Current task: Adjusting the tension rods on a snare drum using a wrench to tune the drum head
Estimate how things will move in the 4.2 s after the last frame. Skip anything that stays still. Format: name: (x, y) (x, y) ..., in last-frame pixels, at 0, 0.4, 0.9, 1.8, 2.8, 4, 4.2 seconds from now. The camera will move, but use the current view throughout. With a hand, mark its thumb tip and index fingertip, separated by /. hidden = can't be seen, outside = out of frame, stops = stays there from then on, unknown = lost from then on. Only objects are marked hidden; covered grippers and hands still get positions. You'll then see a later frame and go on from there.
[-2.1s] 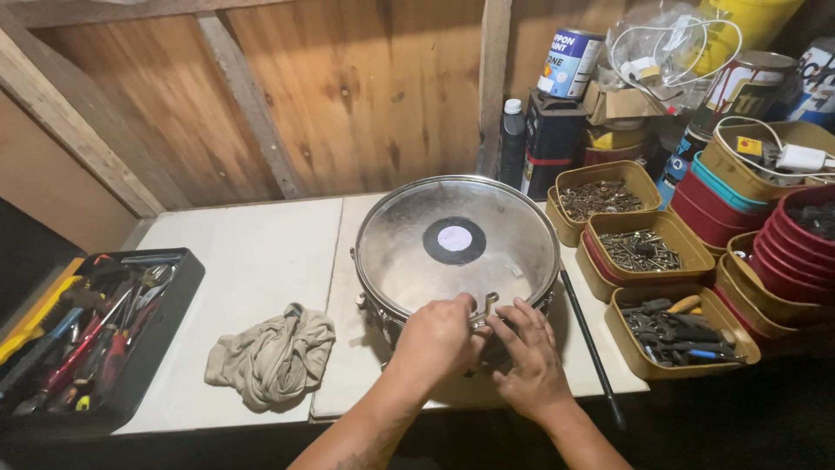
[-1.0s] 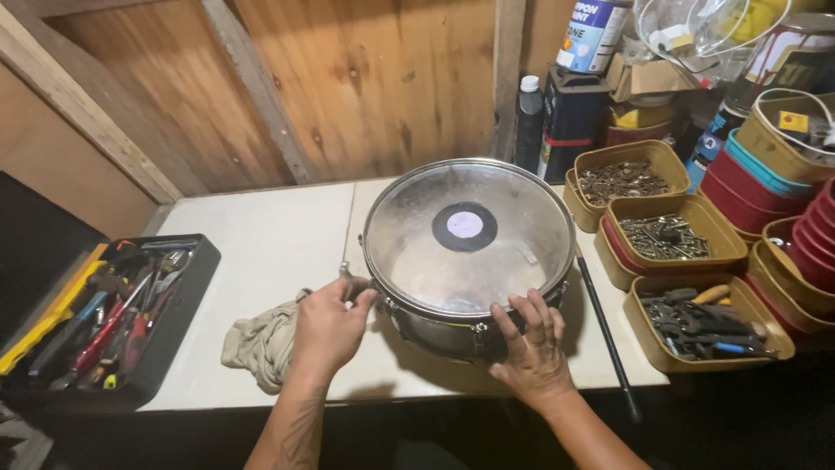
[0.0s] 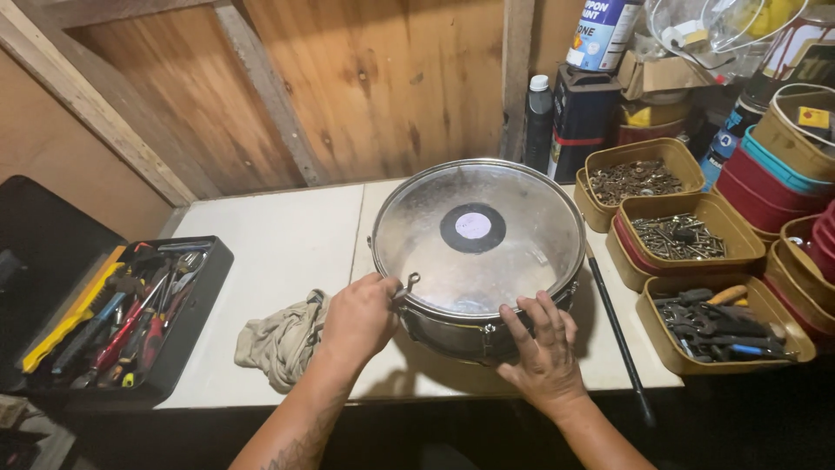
snare drum: (476, 255) (478, 254) (476, 252) (471, 255) (464, 257) stops
metal offset ring wrench: (389, 299) (347, 238) (389, 230) (347, 274) (363, 317) stops
left hand: (387, 303)/(397, 301) (364, 230)/(363, 265) (392, 178)/(396, 217) (321, 249)/(329, 257) (336, 305)/(343, 309) (349, 332)/(338, 308) (356, 327)/(334, 319)
right hand: (503, 362)/(507, 310) (495, 359)/(507, 309) (501, 360)/(507, 309) (509, 354)/(504, 307) (510, 327)/(529, 288) (502, 326)/(532, 290) (499, 326)/(530, 291)

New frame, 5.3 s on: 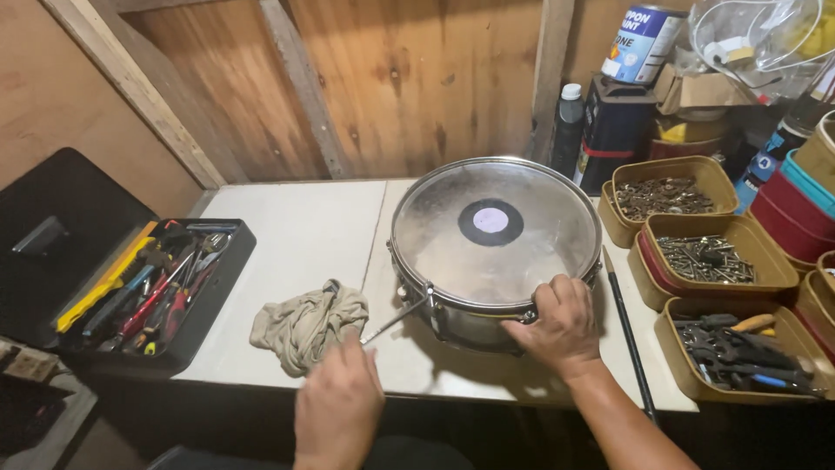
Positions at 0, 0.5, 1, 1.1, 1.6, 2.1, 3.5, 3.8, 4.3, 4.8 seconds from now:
metal offset ring wrench: (388, 326) (464, 356) (489, 281) (481, 266) (428, 239) (376, 268) (482, 279) (443, 247) (365, 278) (402, 345)
left hand: (373, 351)/(355, 335) (489, 411)/(487, 385) (556, 264)/(541, 263) (544, 236)/(529, 236) (425, 193)/(429, 188) (328, 235)/(335, 228) (560, 271)/(554, 253) (480, 206)/(476, 177) (348, 266)/(333, 253) (414, 413)/(409, 366)
right hand: (503, 320)/(545, 305) (503, 319)/(543, 307) (519, 313)/(556, 277) (504, 318)/(545, 289) (496, 324)/(540, 302) (497, 318)/(535, 303) (503, 320)/(526, 284) (492, 324)/(537, 302) stops

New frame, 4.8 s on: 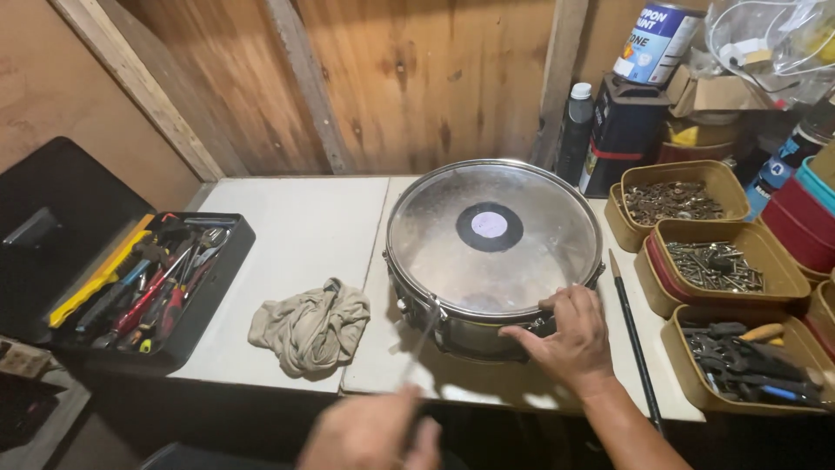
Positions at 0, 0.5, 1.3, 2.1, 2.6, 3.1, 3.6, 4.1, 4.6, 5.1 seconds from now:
metal offset ring wrench: (416, 354) (485, 290) (370, 295) (405, 331) (429, 358) (386, 327) (327, 324) (339, 299) (357, 270) (374, 338)
left hand: (429, 426)/(424, 377) (571, 274)/(559, 251) (345, 297)/(327, 287) (523, 284)/(512, 280) (444, 429)/(438, 425) (381, 339)/(380, 326) (278, 336)/(287, 316) (294, 290)/(307, 277) (297, 259)/(312, 246) (332, 382)/(346, 360)
right hand: (502, 331)/(547, 309) (516, 317)/(551, 290) (498, 329)/(544, 307) (508, 326)/(543, 314) (497, 328)/(543, 308) stops

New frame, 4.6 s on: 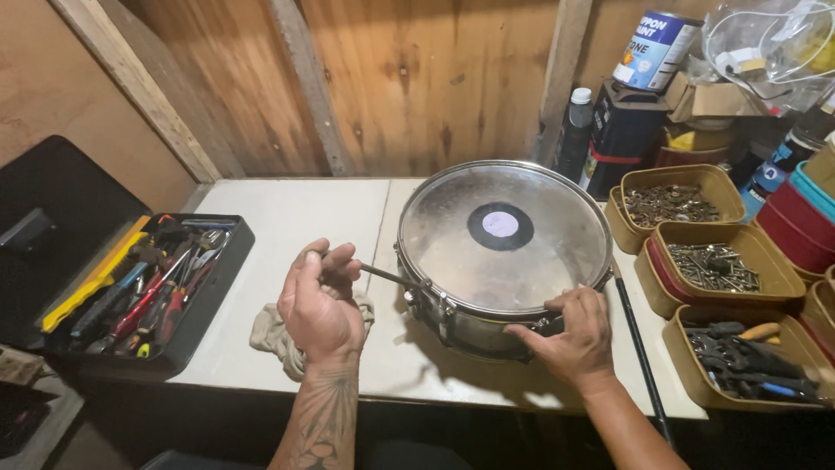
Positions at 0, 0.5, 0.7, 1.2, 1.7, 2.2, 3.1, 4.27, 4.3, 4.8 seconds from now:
metal offset ring wrench: (370, 269) (387, 337) (424, 365) (497, 334) (442, 241) (387, 287) (507, 278) (383, 261) (382, 257) (367, 273)
left hand: (312, 258)/(326, 245) (346, 381)/(359, 359) (422, 436)/(436, 418) (570, 392)/(568, 365) (470, 229)/(462, 232) (392, 290)/(373, 276) (533, 281)/(520, 282) (345, 251)/(362, 255) (342, 248)/(359, 251) (424, 314)/(457, 292)
right hand: (509, 330)/(553, 307) (508, 330)/(552, 307) (508, 329)/(550, 306) (515, 336)/(554, 308) (513, 329)/(550, 312) (509, 329)/(551, 307) (512, 328)/(558, 306) (515, 328)/(553, 306) (514, 328)/(553, 306) (468, 330)/(481, 306)

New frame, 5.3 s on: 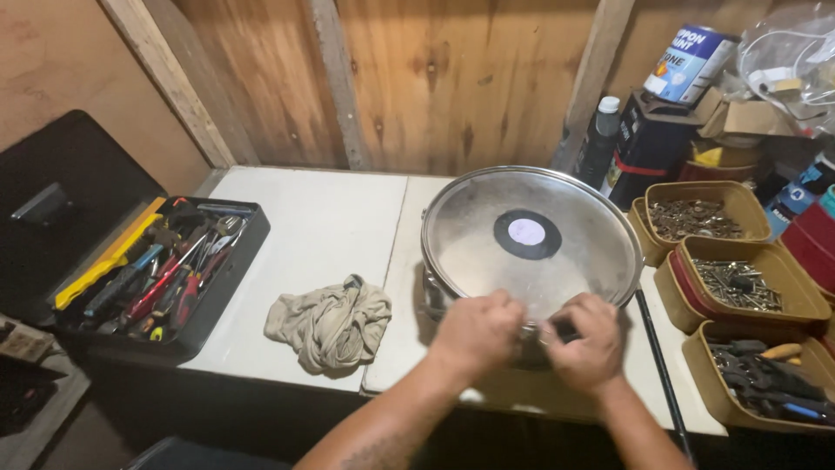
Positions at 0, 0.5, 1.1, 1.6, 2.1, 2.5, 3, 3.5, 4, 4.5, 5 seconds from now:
snare drum: (530, 261) (539, 262) (537, 260) (539, 260) (532, 259) (526, 261) (528, 263) (532, 261) (539, 261) (551, 266) (555, 268)
metal offset ring wrench: (380, 286) (365, 301) (404, 327) (407, 333) (397, 346) (373, 334) (354, 320) (415, 326) (434, 290) (425, 285) (442, 233)
small metal drum key: hidden hidden hidden hidden (431, 332) (431, 332) (431, 332) (426, 336) (458, 284) (478, 296) (484, 287)
left hand: (517, 326)/(509, 320) (384, 307)/(374, 314) (427, 327)/(420, 323) (428, 297)/(420, 297) (381, 306)/(397, 310) (365, 288)/(377, 303) (372, 290)/(374, 303) (431, 341)/(422, 334) (441, 297)/(454, 296) (457, 298)/(468, 293) (448, 199)/(447, 230)
right hand: (538, 322)/(554, 328) (586, 288)/(609, 316) (557, 321)/(571, 318) (558, 320)/(576, 315) (555, 324)/(572, 321) (554, 324)/(572, 320) (554, 325)/(572, 323) (551, 324)/(571, 324) (551, 329)/(572, 328) (556, 334)/(575, 326) (564, 337)/(580, 323)

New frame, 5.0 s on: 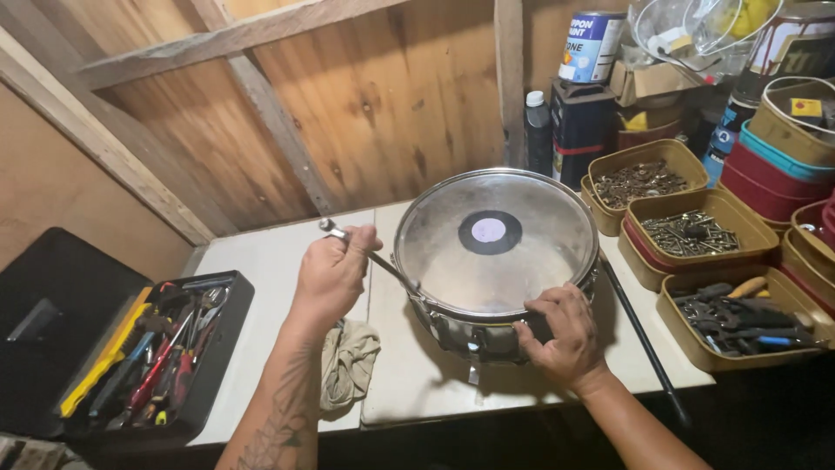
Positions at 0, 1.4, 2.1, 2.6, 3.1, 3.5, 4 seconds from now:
metal offset ring wrench: (373, 256) (401, 256) (399, 261) (377, 312) (463, 352) (409, 320) (366, 294)
left hand: (368, 225)/(381, 252) (399, 226)/(367, 202) (401, 269)/(392, 226) (361, 326)/(341, 327) (506, 400)/(515, 375) (505, 215)/(499, 212) (328, 276)/(324, 274)
right hand: (518, 323)/(529, 306) (500, 330)/(531, 305) (495, 330)/(537, 306) (491, 326)/(534, 308) (495, 323)/(533, 305) (509, 329)/(536, 305) (505, 328)/(532, 303)

